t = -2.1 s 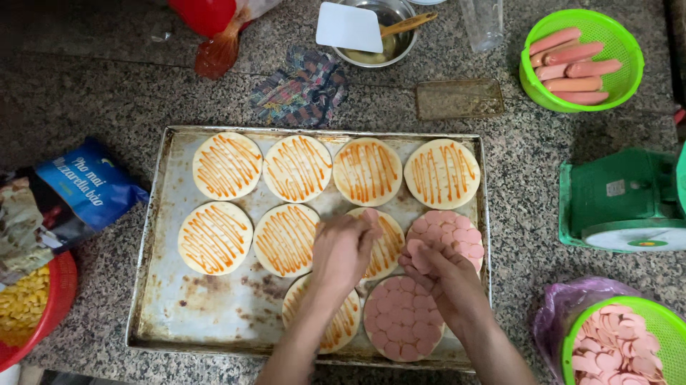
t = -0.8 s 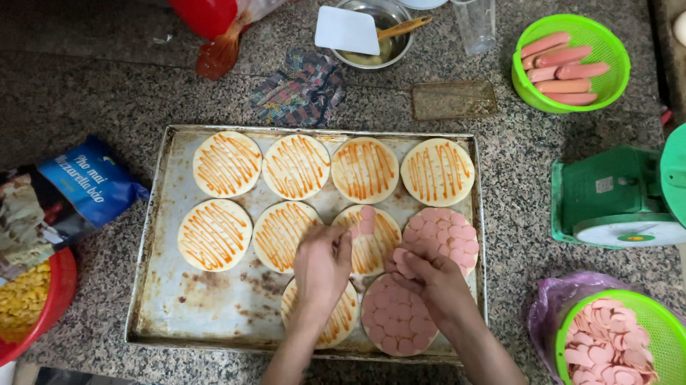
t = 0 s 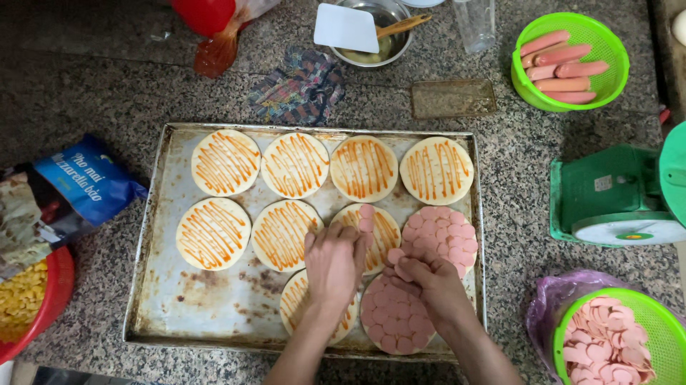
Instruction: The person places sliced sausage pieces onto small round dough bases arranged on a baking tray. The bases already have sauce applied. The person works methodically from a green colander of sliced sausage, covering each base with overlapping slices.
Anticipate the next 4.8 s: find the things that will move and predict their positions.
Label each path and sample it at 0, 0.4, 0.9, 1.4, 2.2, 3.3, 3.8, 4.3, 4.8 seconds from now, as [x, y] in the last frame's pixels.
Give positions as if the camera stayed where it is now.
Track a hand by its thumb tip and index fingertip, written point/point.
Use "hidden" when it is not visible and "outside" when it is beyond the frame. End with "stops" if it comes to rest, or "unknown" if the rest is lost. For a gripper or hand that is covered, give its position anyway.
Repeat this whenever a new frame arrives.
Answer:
handful of sausage slices: [398, 258] [401, 271] [404, 269] [400, 270] hidden [402, 267] [394, 259] [398, 245] [389, 245]
left hand: [367, 235]/[356, 242] [354, 247]/[353, 241] [368, 253]/[360, 261] [391, 269]/[390, 259] [376, 284]/[386, 275] [366, 262]/[355, 270] [380, 258]/[374, 259] [346, 213]/[343, 228] [347, 203]/[340, 205]
right hand: [402, 264]/[401, 260] [400, 267]/[395, 256] [400, 272]/[396, 262] [405, 264]/[396, 258] [397, 266]/[396, 268] [406, 270]/[398, 259] [390, 258]/[382, 254] [395, 245]/[391, 236] [391, 241]/[386, 242]

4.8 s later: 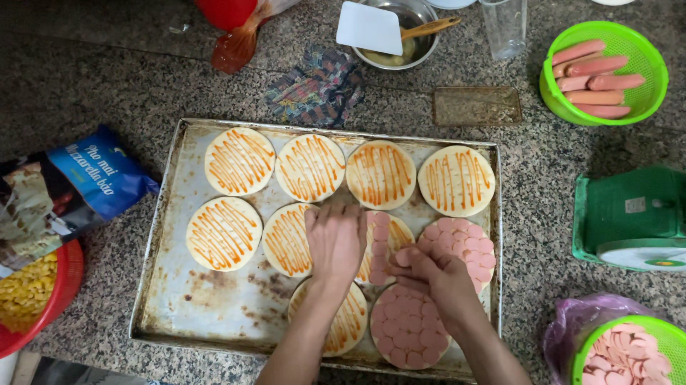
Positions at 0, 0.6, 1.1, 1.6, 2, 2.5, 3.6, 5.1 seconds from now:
handful of sausage slices: [405, 258] [411, 255] [413, 254] [399, 257] [401, 272] [400, 275] hidden [396, 271]
left hand: [364, 212]/[356, 213] [373, 240]/[372, 243] [353, 224]/[346, 227] [371, 241]/[371, 222] [340, 240]/[338, 251] [345, 236]/[338, 244] [384, 285]/[392, 268] [342, 252]/[337, 258]
right hand: [408, 254]/[402, 254] [411, 252]/[406, 258] [413, 252]/[408, 253] [398, 257]/[393, 257] [398, 269]/[384, 259] [395, 276]/[386, 263] [402, 268]/[388, 267] [395, 275]/[390, 270]

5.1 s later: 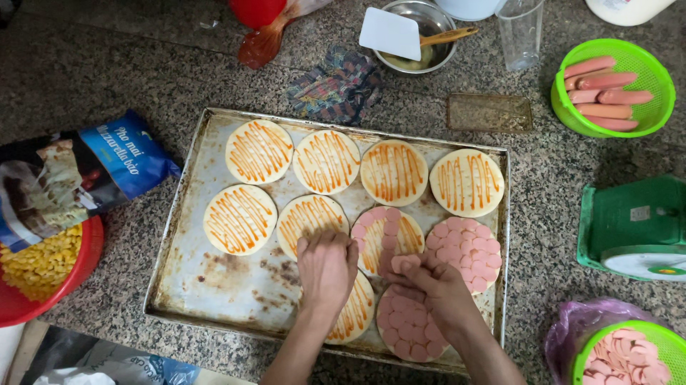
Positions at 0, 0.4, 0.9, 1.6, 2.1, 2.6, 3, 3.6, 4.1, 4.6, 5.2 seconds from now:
handful of sausage slices: [405, 264] [398, 267] [403, 264] [416, 263] [397, 266] [420, 259] [412, 262] [400, 267] hidden hidden hidden
left hand: [354, 243]/[348, 248] [381, 254]/[382, 252] [406, 280]/[402, 274] [360, 253]/[355, 259] [393, 268]/[389, 260] [370, 264]/[372, 269] [371, 264]/[363, 262] [391, 254]/[389, 260] [374, 221]/[376, 223] [379, 221]/[369, 222] [483, 366]/[498, 348]
right hand: [405, 267]/[399, 263] [409, 261]/[399, 265] [407, 266]/[402, 263] [417, 262]/[411, 259] [405, 264]/[395, 263] [420, 258]/[412, 258] [416, 264]/[407, 268] [407, 270]/[396, 262] [420, 263]/[408, 259] [419, 262]/[407, 263] [513, 267]/[477, 259]

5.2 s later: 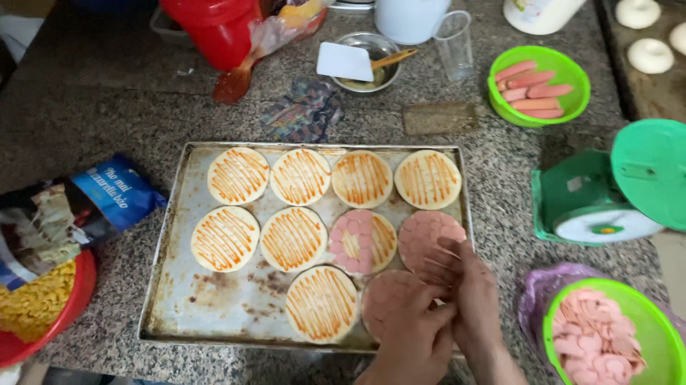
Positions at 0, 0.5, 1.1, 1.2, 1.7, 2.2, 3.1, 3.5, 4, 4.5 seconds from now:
handful of sausage slices: hidden hidden [608, 345] [635, 346] [607, 327] [478, 329] [418, 277] [411, 270] [399, 265] [390, 276]
left hand: [452, 332]/[464, 315] outside/[584, 384] outside outside outside/[611, 370] [495, 330]/[493, 317] [344, 245]/[348, 236] [349, 237]/[348, 237] [364, 246]/[364, 251] [355, 248]/[356, 246]
right hand: [470, 243]/[442, 243] [618, 312]/[610, 303] [626, 347]/[619, 340] [647, 346]/[632, 336] [626, 325]/[613, 320] [472, 329]/[456, 310] [414, 277]/[412, 271] [408, 270]/[423, 275] [403, 264]/[398, 252] [392, 273]/[384, 255]

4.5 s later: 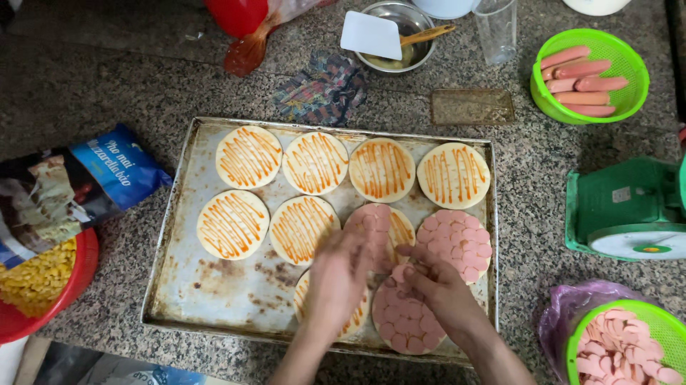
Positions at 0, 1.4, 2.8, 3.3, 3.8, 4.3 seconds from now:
handful of sausage slices: [403, 275] [399, 270] [410, 254] [420, 259] [411, 260] [411, 271]
left hand: [369, 246]/[370, 242] [387, 256]/[384, 255] [403, 271]/[403, 269] [359, 243]/[365, 233] [356, 231]/[352, 229] [411, 265]/[415, 258]
right hand: [406, 273]/[398, 252] [399, 267]/[392, 258] [418, 252]/[417, 252] [418, 259]/[420, 252] [409, 273]/[401, 252] [402, 277]/[392, 267]

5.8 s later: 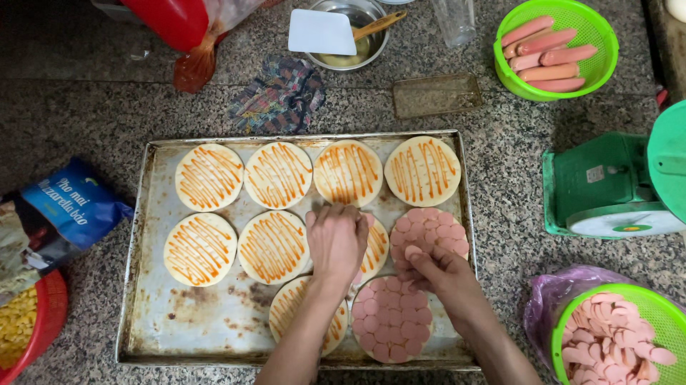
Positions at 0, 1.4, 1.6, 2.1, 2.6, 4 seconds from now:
left hand: [360, 215]/[357, 223] [371, 226]/[370, 231] [377, 224]/[374, 228] [408, 269]/[398, 267] [410, 277]/[409, 266] [398, 254]/[410, 244]

